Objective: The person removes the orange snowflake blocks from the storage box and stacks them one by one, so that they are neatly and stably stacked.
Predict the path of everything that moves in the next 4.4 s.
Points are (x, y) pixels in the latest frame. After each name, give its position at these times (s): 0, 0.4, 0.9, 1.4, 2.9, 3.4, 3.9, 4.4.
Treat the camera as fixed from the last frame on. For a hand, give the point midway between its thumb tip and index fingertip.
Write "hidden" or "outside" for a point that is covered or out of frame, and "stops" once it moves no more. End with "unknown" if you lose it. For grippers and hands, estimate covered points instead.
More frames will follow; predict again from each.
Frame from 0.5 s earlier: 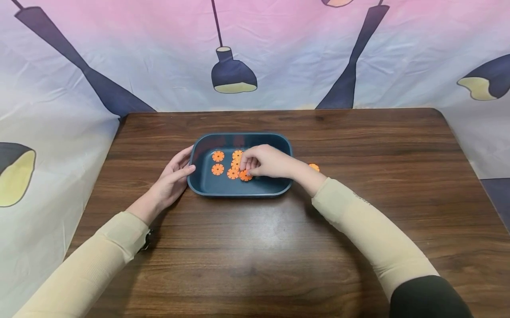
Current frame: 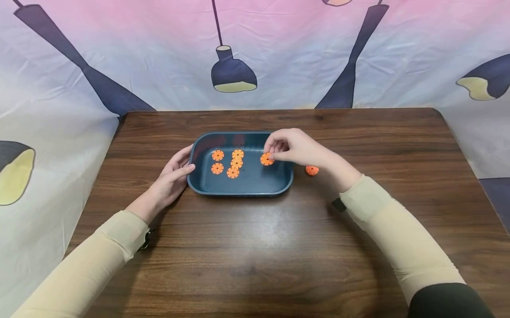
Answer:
orange snowflake block: (267, 159) (291, 155) (308, 161) (312, 166) stops
right hand: (262, 156) (287, 149) (305, 156) (306, 162) (306, 159) (281, 145) (250, 147) (234, 153)

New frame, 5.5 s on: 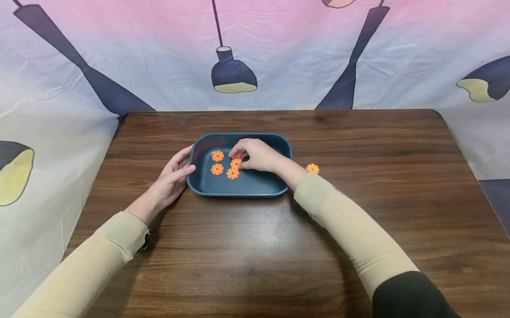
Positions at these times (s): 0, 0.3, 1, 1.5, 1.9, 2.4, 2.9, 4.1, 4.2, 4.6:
orange snowflake block: (237, 160) (237, 163) (238, 170) (240, 166) (252, 160) (272, 156) (301, 156) (313, 169) stops
right hand: (227, 162) (228, 166) (230, 168) (233, 162) (245, 156) (267, 152) (298, 152) (309, 164) stops

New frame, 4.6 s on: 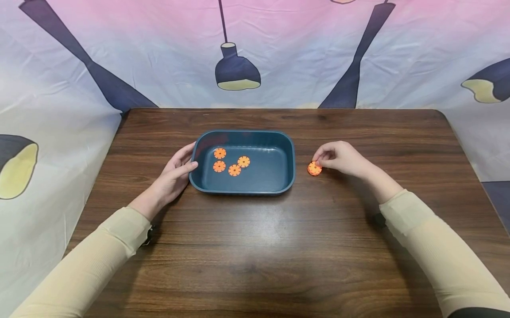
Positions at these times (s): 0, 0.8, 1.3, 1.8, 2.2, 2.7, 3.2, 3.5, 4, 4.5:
right hand: (311, 163) (311, 162) (301, 152) (273, 149) (256, 150) (243, 157) (237, 160) stops

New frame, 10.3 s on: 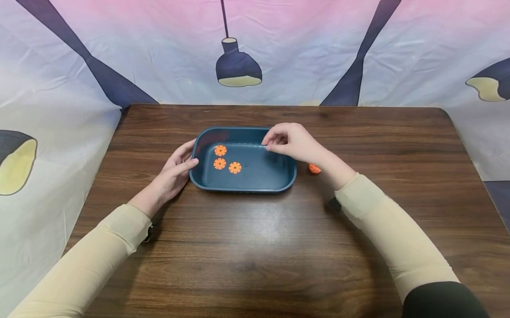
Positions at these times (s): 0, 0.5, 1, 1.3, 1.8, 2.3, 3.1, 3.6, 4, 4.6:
orange snowflake block: (235, 168) (235, 168) (235, 168) (235, 168) (235, 167) (235, 167) (235, 168) (239, 169) (250, 163) (287, 154)
right hand: (259, 146) (240, 154) (232, 161) (230, 163) (228, 167) (228, 168) (229, 169) (233, 166) (245, 160) (285, 149)

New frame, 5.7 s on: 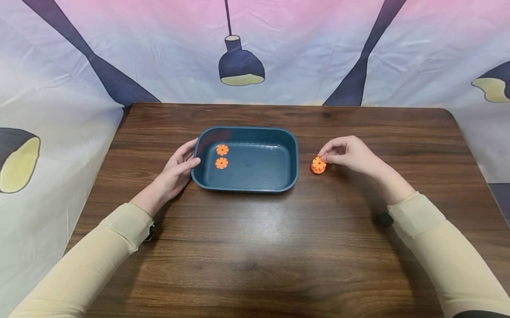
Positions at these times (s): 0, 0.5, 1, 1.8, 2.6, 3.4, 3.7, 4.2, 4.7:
right hand: (315, 157) (316, 160) (315, 160) (313, 157) (275, 143) (237, 147) (227, 150) (216, 154) (211, 160)

